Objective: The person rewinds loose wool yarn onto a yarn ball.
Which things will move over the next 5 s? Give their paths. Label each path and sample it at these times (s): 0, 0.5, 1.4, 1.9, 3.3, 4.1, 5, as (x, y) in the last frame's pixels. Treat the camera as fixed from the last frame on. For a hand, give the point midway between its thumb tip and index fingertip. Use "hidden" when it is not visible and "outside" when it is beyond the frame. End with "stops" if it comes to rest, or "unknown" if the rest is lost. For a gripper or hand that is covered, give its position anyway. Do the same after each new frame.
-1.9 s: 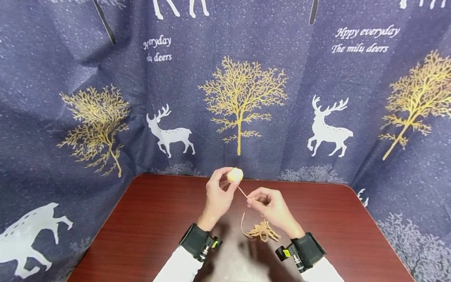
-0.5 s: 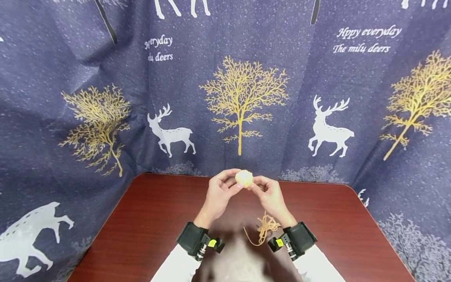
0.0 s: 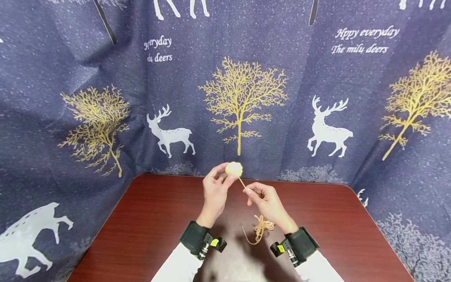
small yellow yarn ball: (234, 170) (233, 174) (249, 189) (241, 176) (248, 188) (234, 181) (252, 194)
left hand: (232, 170) (233, 174) (247, 190) (240, 176) (246, 186) (236, 182) (249, 194)
right hand: (245, 192) (247, 199) (252, 185) (248, 191) (251, 182) (251, 198) (255, 177)

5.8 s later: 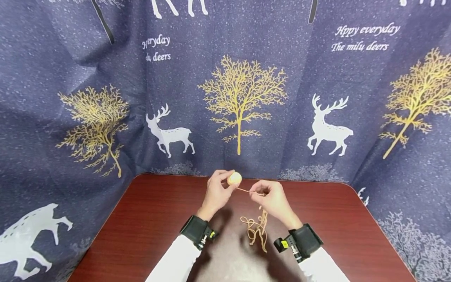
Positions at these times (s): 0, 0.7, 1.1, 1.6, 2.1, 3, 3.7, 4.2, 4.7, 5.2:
small yellow yarn ball: (235, 179) (249, 205) (245, 180) (236, 174) (246, 205) (235, 174) (246, 209) (246, 188) (234, 173) (239, 203)
loose yellow yarn strand: (259, 226) (261, 216) (257, 221) (257, 223) (262, 217) (256, 222) (260, 218) (257, 221) (257, 225) (257, 221)
left hand: (236, 178) (249, 204) (242, 182) (235, 175) (247, 205) (234, 176) (246, 210) (243, 190) (234, 175) (241, 204)
right hand: (251, 194) (266, 174) (252, 184) (245, 196) (256, 177) (244, 193) (255, 177) (252, 182) (246, 197) (249, 188)

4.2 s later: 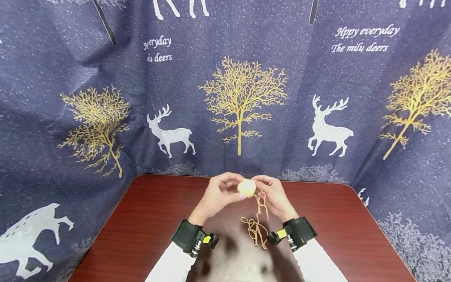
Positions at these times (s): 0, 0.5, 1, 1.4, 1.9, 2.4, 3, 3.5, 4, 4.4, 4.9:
small yellow yarn ball: (247, 188) (235, 173) (239, 203) (248, 210) (238, 180) (240, 193) (248, 193) (238, 179) (245, 204) (243, 187) (237, 183)
left hand: (244, 190) (234, 175) (242, 204) (247, 211) (236, 181) (241, 193) (245, 192) (238, 179) (247, 205) (242, 189) (240, 183)
right hand: (252, 182) (246, 197) (250, 188) (248, 179) (242, 195) (248, 187) (247, 181) (242, 195) (250, 179) (247, 185) (243, 192)

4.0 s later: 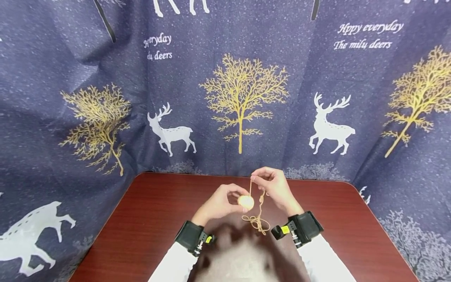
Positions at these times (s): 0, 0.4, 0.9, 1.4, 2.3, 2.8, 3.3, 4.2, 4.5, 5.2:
small yellow yarn ball: (246, 203) (243, 185) (238, 182) (242, 201) (240, 177) (240, 190) (250, 196) (243, 192) (250, 205) (237, 168)
loose yellow yarn strand: (259, 217) (257, 220) (257, 220) (259, 216) (258, 216) (258, 224) (263, 211) (264, 206) (266, 209) (258, 212)
left hand: (248, 203) (243, 188) (240, 182) (246, 203) (240, 177) (245, 192) (250, 199) (246, 195) (250, 207) (237, 170)
right hand: (251, 178) (248, 183) (244, 191) (249, 181) (244, 193) (249, 187) (253, 178) (251, 188) (254, 178) (248, 193)

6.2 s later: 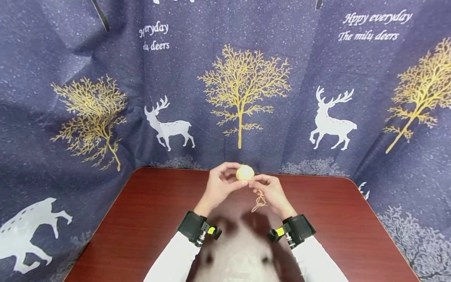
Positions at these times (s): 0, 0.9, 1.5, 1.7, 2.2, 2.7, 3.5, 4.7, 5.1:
small yellow yarn ball: (245, 174) (248, 201) (242, 176) (239, 172) (216, 162) (217, 164) (241, 171) (243, 184) (249, 190)
loose yellow yarn strand: (259, 200) (259, 194) (247, 204) (252, 202) (262, 198) (265, 204) (281, 205) (275, 208) (271, 206)
left hand: (243, 176) (246, 200) (241, 176) (238, 173) (214, 162) (215, 164) (239, 172) (244, 187) (248, 192)
right hand: (249, 183) (247, 178) (246, 189) (245, 192) (272, 209) (311, 220) (242, 177) (252, 177) (250, 178)

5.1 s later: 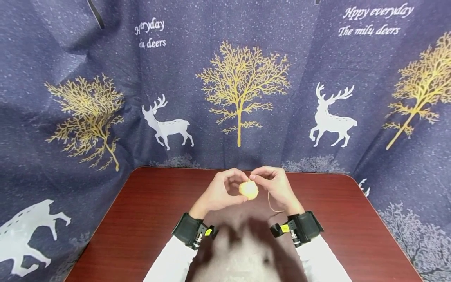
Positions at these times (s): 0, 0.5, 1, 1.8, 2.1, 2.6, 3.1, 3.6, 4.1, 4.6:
small yellow yarn ball: (249, 190) (242, 177) (238, 173) (243, 188) (251, 192) (236, 168) (249, 196) (246, 179) (241, 180) (243, 189)
loose yellow yarn strand: (271, 204) (264, 209) (265, 215) (267, 204) (267, 199) (244, 185) (250, 183) (248, 185) (246, 187) hidden
left hand: (247, 191) (240, 181) (237, 176) (244, 190) (249, 193) (237, 171) (248, 197) (245, 180) (240, 181) (243, 190)
right hand: (250, 177) (244, 186) (246, 190) (251, 182) (251, 178) (246, 189) (251, 180) (248, 182) (246, 189) (245, 187)

